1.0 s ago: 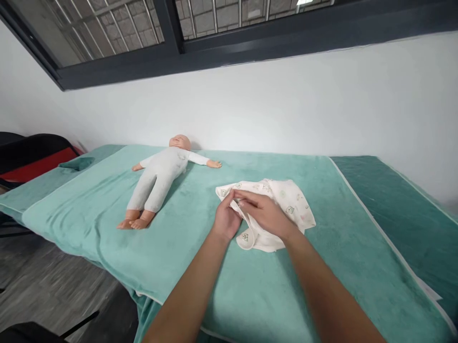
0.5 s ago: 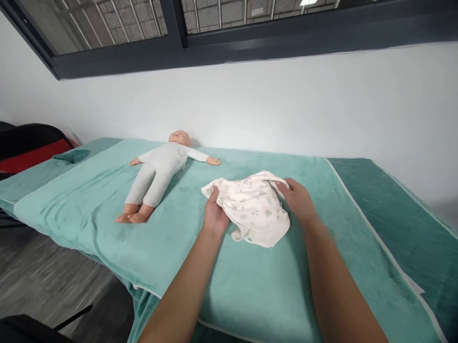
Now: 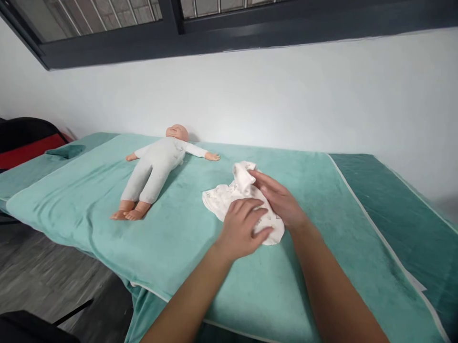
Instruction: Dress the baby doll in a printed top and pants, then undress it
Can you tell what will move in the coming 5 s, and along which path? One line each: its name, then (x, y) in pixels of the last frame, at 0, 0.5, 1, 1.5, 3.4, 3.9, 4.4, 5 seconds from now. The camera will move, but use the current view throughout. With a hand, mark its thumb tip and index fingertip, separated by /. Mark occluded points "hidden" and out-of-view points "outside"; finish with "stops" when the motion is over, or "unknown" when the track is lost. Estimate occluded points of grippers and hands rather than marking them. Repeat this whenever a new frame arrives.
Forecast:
white printed long-sleeve baby top: (240, 201) (245, 200) (235, 215) (223, 211) (223, 207) (223, 207) (223, 207) (227, 206)
white printed baby pants: hidden hidden (243, 188) (222, 188) (355, 214) (371, 270) (391, 270) (391, 270)
left hand: (267, 223)/(264, 210) (229, 194)/(229, 197) (215, 186)/(213, 189) (156, 177)/(150, 177) (209, 191)/(211, 186) (208, 192)/(211, 188) (208, 192)/(211, 186) (216, 182)/(222, 179)
right hand: (264, 184)/(255, 172) (290, 169)/(282, 183) (241, 202)/(240, 175) (240, 194)/(242, 177) (344, 205)/(345, 191) (367, 256)/(352, 234) (309, 224)/(316, 198) (241, 179)/(241, 179)

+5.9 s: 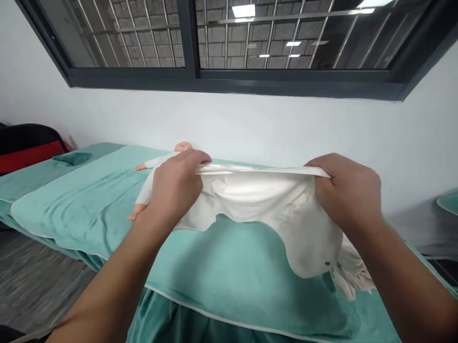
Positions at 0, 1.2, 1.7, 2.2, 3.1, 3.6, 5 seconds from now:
white printed long-sleeve baby top: (261, 198) (242, 219) (242, 202) (242, 204) (242, 205) (242, 197) (241, 197)
left hand: (187, 176)/(208, 165) (230, 189)/(228, 182) (232, 182)/(226, 174) (235, 181)/(228, 175) (240, 185)/(241, 182) (243, 208)/(244, 199) (194, 188)/(193, 185)
right hand: (325, 176)/(303, 172) (246, 196)/(254, 190) (247, 185)/(253, 174) (247, 184)/(253, 178) (243, 185)/(249, 179) (244, 192)/(249, 184) (223, 203)/(226, 193)

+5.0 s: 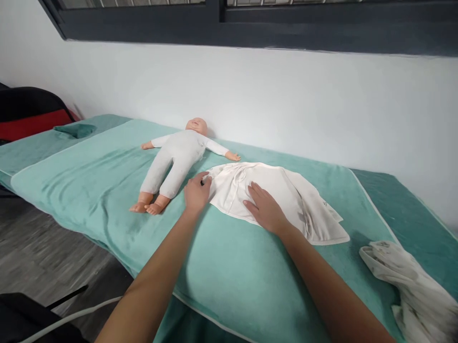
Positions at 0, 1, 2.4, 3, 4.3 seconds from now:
right hand: (245, 200)/(248, 186) (245, 182)/(250, 173) (243, 187)/(248, 178) (226, 206)/(229, 189) (346, 203)/(346, 198)

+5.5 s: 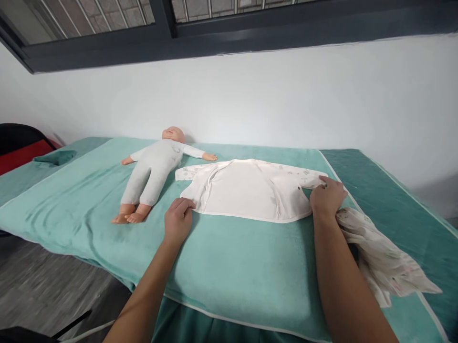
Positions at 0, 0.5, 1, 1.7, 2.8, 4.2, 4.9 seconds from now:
left hand: (186, 207)/(195, 209) (186, 207)/(195, 208) (198, 201)/(203, 197) (188, 193)/(186, 192) (226, 207)/(236, 203) (200, 199)/(207, 201) (202, 202)/(210, 195)
right hand: (319, 185)/(316, 177) (270, 190)/(272, 180) (261, 186)/(265, 174) (253, 174)/(257, 166) (224, 176)/(224, 172) (205, 179)/(208, 170) (217, 171)/(220, 162)

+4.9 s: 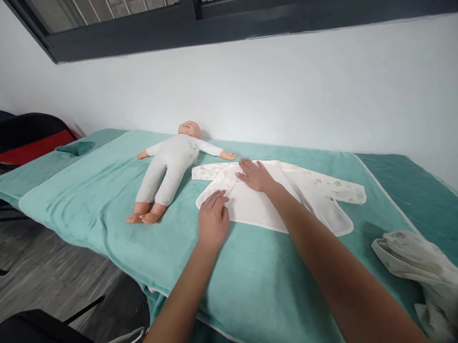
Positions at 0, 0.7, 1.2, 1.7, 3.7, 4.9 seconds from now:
baby doll with white cloth body: (172, 156) (172, 156) (172, 156) (172, 156) (241, 176) (272, 188)
white printed long-sleeve baby top: (266, 195) (263, 196) (263, 195) (261, 196) (290, 203) (290, 203)
left hand: (221, 207)/(230, 200) (223, 209)/(233, 207) (224, 208)/(233, 208) (224, 208)/(233, 208) (224, 174)/(232, 174) unknown
right hand: (237, 172)/(239, 162) (257, 167)/(263, 158) (270, 170)/(281, 162) (261, 173)/(266, 164) unknown

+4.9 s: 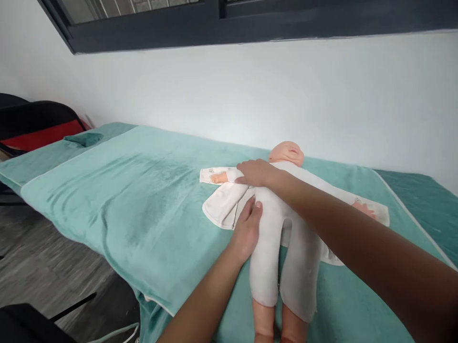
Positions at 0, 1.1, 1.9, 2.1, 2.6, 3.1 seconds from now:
baby doll with white cloth body: (286, 200) (300, 206) (297, 200) (298, 198) (282, 196) (287, 198)
white printed long-sleeve baby top: (236, 202) (252, 208) (250, 207) (252, 206) (318, 229) (328, 236)
right hand: (237, 179)/(242, 177) (248, 177)/(258, 176) (336, 183)/(334, 186) (327, 184)/(326, 188) (301, 184)/(306, 187) (302, 184)/(304, 190)

